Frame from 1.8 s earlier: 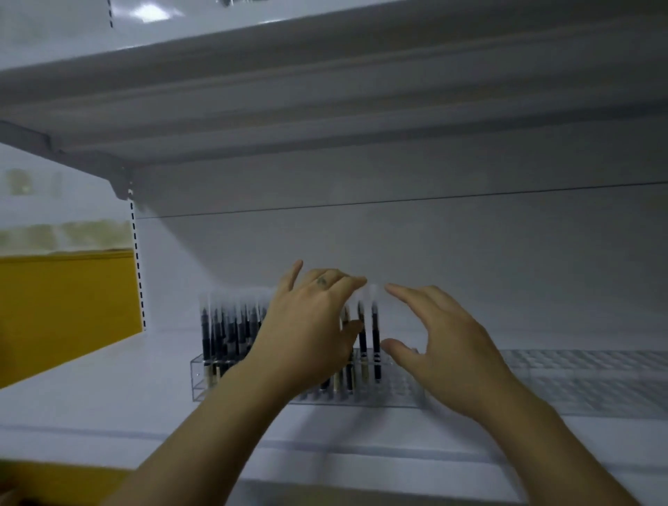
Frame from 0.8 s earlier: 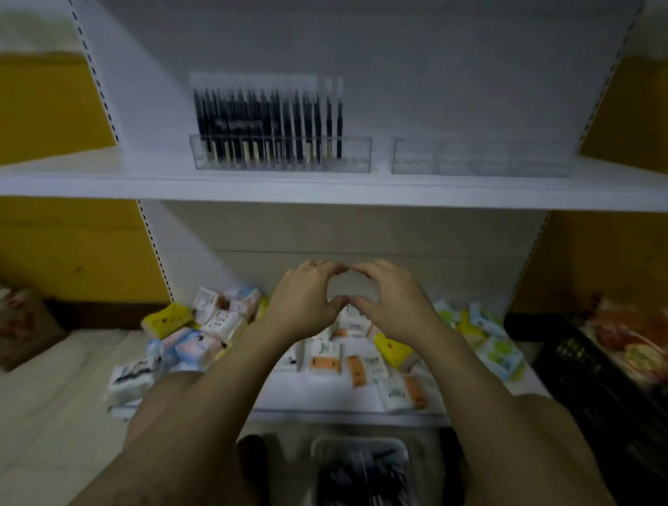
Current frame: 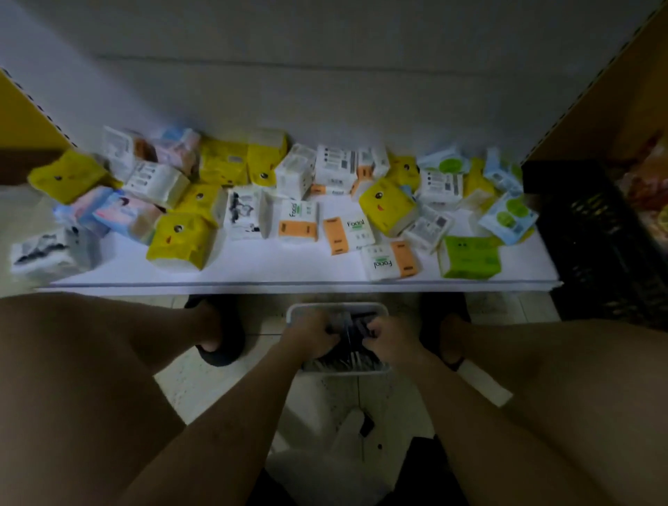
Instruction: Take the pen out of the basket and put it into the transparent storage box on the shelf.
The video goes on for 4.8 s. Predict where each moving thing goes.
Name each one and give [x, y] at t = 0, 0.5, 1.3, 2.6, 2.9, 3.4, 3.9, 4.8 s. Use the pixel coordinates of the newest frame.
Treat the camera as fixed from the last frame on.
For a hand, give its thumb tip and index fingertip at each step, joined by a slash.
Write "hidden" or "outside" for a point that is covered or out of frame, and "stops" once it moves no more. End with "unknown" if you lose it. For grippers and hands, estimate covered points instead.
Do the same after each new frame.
black pen with clear cap: hidden hidden hidden [330, 319] [325, 267] outside hidden hidden
black pen with clear cap: hidden hidden hidden [366, 335] [355, 280] outside hidden outside
left hand: [337, 337]/[331, 333] [339, 373]/[336, 358] [326, 346]/[327, 354] [325, 329]/[335, 331] [319, 262]/[332, 269] outside unknown
right hand: [362, 340]/[368, 343] [366, 360]/[370, 372] [375, 353]/[374, 360] [358, 364]/[357, 361] [342, 301]/[343, 311] outside/[311, 29] unknown

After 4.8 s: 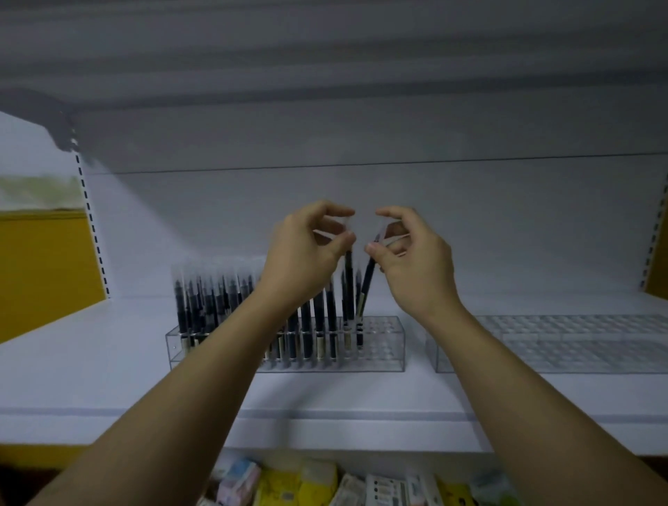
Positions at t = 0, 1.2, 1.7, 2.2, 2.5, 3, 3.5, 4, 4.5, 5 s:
black pen with clear cap: [349, 267] [345, 296] [346, 304] [347, 308] [347, 308] [347, 308] hidden hidden hidden hidden
black pen with clear cap: [369, 271] [360, 297] [361, 305] [361, 309] [361, 309] [361, 309] hidden hidden hidden hidden
left hand: [353, 230]/[354, 210] [356, 252]/[352, 243] [352, 266]/[350, 248] [360, 336]/[368, 286] outside/[399, 438] outside outside outside outside outside
right hand: [369, 240]/[376, 208] [353, 263]/[357, 244] [356, 271]/[356, 250] [375, 352]/[384, 278] outside/[417, 447] outside outside outside outside outside

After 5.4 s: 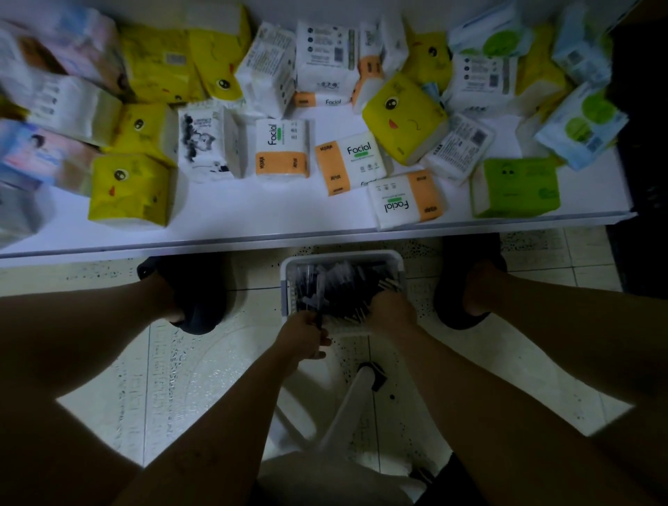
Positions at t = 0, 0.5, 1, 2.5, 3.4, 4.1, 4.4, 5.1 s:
black pen with clear cap: [318, 318] [331, 274] [296, 190] hidden hidden hidden hidden hidden
black pen with clear cap: hidden [366, 274] [374, 216] hidden hidden hidden hidden hidden
left hand: [318, 332]/[326, 322] [324, 294]/[337, 298] [270, 181]/[295, 162] unknown
right hand: [371, 313]/[375, 317] [357, 304]/[359, 308] [353, 244]/[399, 92] unknown

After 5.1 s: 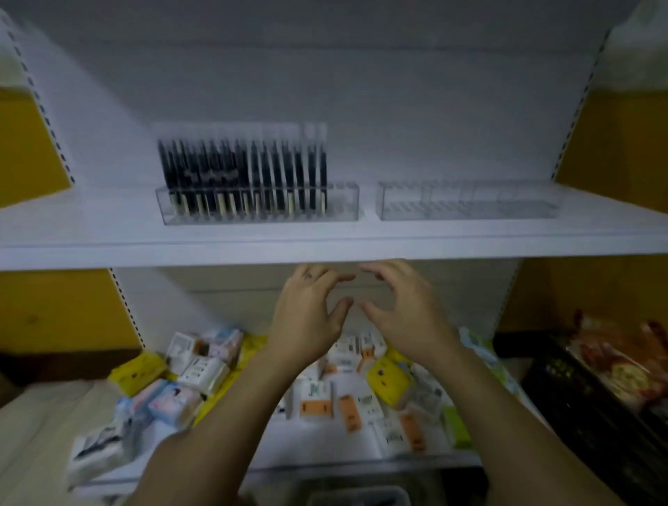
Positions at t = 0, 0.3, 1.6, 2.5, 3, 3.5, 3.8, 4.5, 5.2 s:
black pen with clear cap: hidden hidden hidden hidden hidden outside [344, 465] [344, 287] [348, 125]
black pen with clear cap: hidden hidden hidden hidden hidden outside [363, 444] [374, 274] [379, 126]
left hand: [350, 295]/[350, 275] [368, 405]/[364, 375] outside outside outside [340, 489]/outside [339, 441]/[334, 446] [345, 250]/[349, 232] [360, 71]/[364, 47]
right hand: [359, 296]/[358, 264] [378, 406]/[378, 376] outside outside outside outside [372, 456]/[362, 468] [367, 280]/[352, 281] [379, 101]/[369, 126]

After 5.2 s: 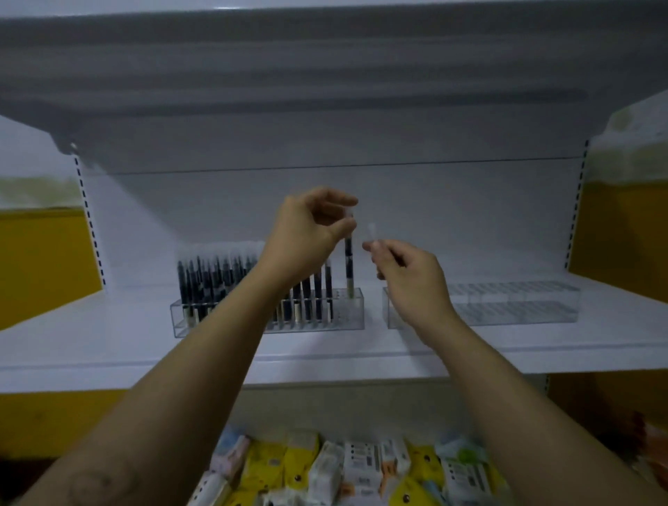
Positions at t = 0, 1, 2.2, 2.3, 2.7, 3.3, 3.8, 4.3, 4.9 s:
black pen with clear cap: [349, 256] [337, 255] [338, 277] stops
black pen with clear cap: [378, 256] [357, 252] [350, 277] stops
left hand: [355, 216]/[358, 198] [340, 223]/[342, 212] [343, 256]/[342, 225] [340, 256]/[340, 220] [347, 283]/[349, 242] outside/[372, 463] outside outside outside
right hand: [374, 239]/[368, 256] [357, 226]/[359, 203] [350, 252]/[344, 233] [344, 253]/[342, 232] [349, 278]/[354, 236] outside/[390, 456] outside outside outside

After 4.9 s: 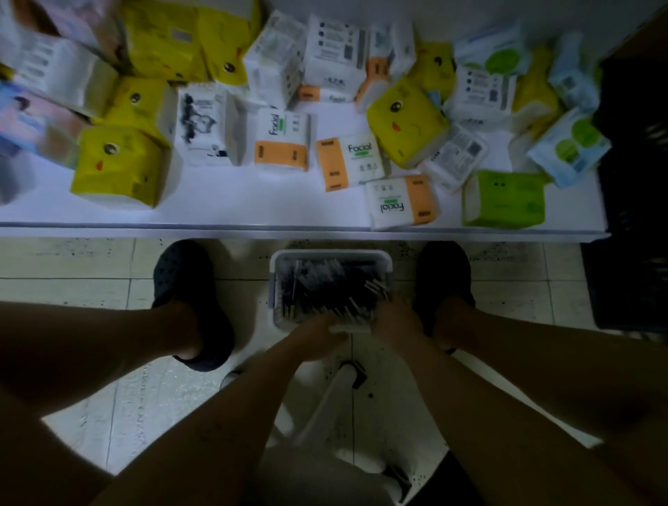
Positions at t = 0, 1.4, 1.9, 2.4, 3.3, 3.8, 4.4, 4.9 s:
black pen with clear cap: hidden hidden hidden [342, 281] [327, 225] [297, 189] hidden hidden
black pen with clear cap: hidden hidden hidden [381, 291] [379, 234] [397, 163] hidden hidden
left hand: [346, 334]/[344, 321] [370, 319]/[374, 308] [355, 310]/[355, 286] [343, 290]/[350, 290] [323, 219]/[335, 193] [326, 73]/outside unknown
right hand: [374, 317]/[378, 309] [383, 323]/[383, 325] [374, 312]/[382, 315] [383, 298]/[373, 304] [375, 219]/[358, 222] [408, 74]/[381, 77] unknown

